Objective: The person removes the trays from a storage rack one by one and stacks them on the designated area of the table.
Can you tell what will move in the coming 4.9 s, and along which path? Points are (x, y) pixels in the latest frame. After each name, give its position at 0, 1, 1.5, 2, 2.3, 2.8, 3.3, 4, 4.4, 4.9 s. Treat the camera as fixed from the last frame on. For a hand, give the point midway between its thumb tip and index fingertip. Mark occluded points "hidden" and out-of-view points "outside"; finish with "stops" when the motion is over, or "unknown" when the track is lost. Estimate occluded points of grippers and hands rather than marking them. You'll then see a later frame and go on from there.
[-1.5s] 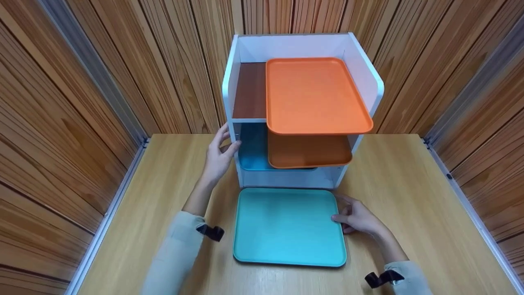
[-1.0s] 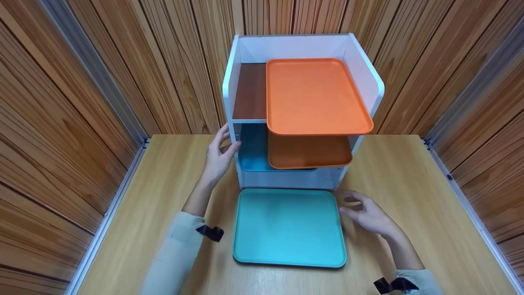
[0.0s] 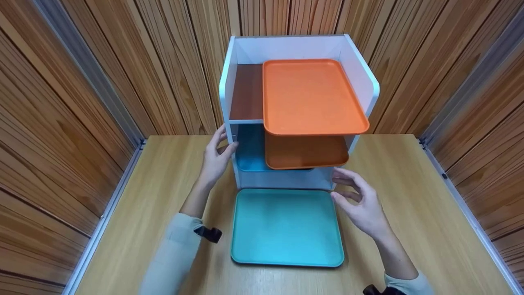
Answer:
red-orange plastic tray: (310, 95) (310, 95) (310, 95) (310, 95) (311, 96) (310, 96) (306, 105) (306, 111) (308, 112) (311, 117)
right hand: (337, 184) (339, 146) (349, 127) (339, 122) (341, 119) (343, 119) (354, 124) (369, 130) (369, 131) (378, 136)

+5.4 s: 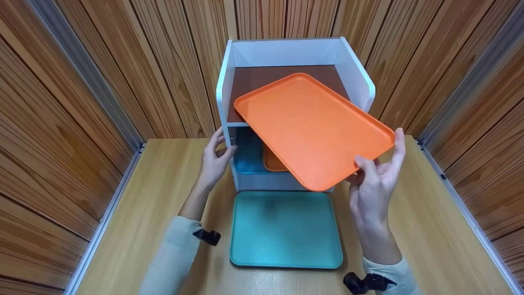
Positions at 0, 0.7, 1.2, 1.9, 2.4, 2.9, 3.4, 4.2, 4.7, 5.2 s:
red-orange plastic tray: (312, 127) (315, 139) (318, 144) (316, 156) (314, 165) (309, 175) (309, 188) (309, 210) (309, 222) (305, 225)
right hand: (385, 143) (396, 147) (400, 143) (395, 150) (389, 155) (381, 158) (375, 166) (369, 180) (363, 190) (358, 196)

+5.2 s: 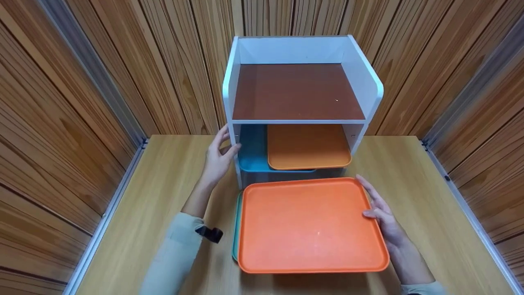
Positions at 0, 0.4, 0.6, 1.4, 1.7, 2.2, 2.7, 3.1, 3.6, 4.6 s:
red-orange plastic tray: (309, 224) (305, 224) (302, 225) (289, 221) (288, 222) (291, 224) stops
right hand: (363, 195) (359, 199) (353, 200) (339, 199) (338, 200) (340, 201) (336, 204) (335, 207) (336, 207) (341, 196)

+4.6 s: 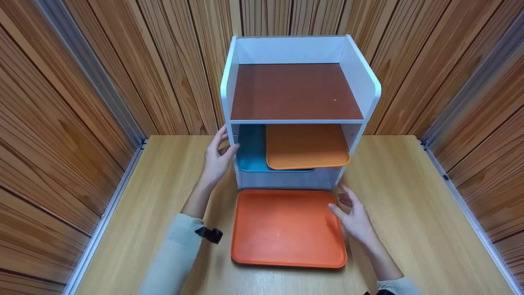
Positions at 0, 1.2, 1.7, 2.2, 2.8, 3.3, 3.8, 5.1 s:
right hand: (339, 196) (341, 171) (330, 161) (330, 158) (333, 157) (334, 157) (335, 156) (340, 172)

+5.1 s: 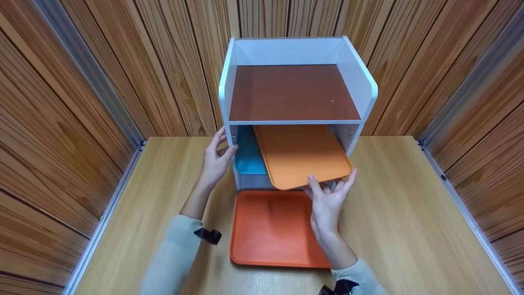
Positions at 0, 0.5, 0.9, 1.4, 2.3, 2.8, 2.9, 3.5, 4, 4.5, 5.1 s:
light orange plastic tray: (298, 148) (297, 149) (297, 153) (298, 157) (302, 170) (307, 177) (307, 178) (308, 184) (310, 191) (308, 205) (307, 221)
right hand: (338, 173) (337, 172) (337, 173) (343, 176) (361, 184) (370, 185) (371, 185) (373, 184) (372, 188) (373, 195) (366, 202)

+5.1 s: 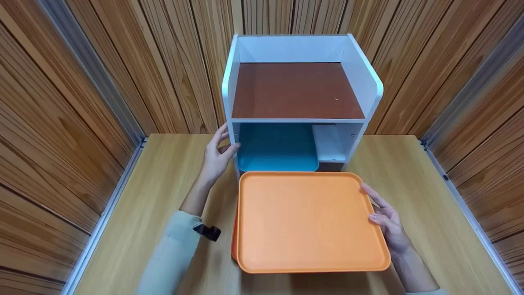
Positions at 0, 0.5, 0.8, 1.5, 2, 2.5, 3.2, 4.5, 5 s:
light orange plastic tray: (309, 220) (305, 227) (305, 225) (294, 227) (290, 224) stops
right hand: (369, 201) (363, 207) (360, 208) (346, 213) (343, 210) (342, 210) (339, 213) (342, 195) (333, 186)

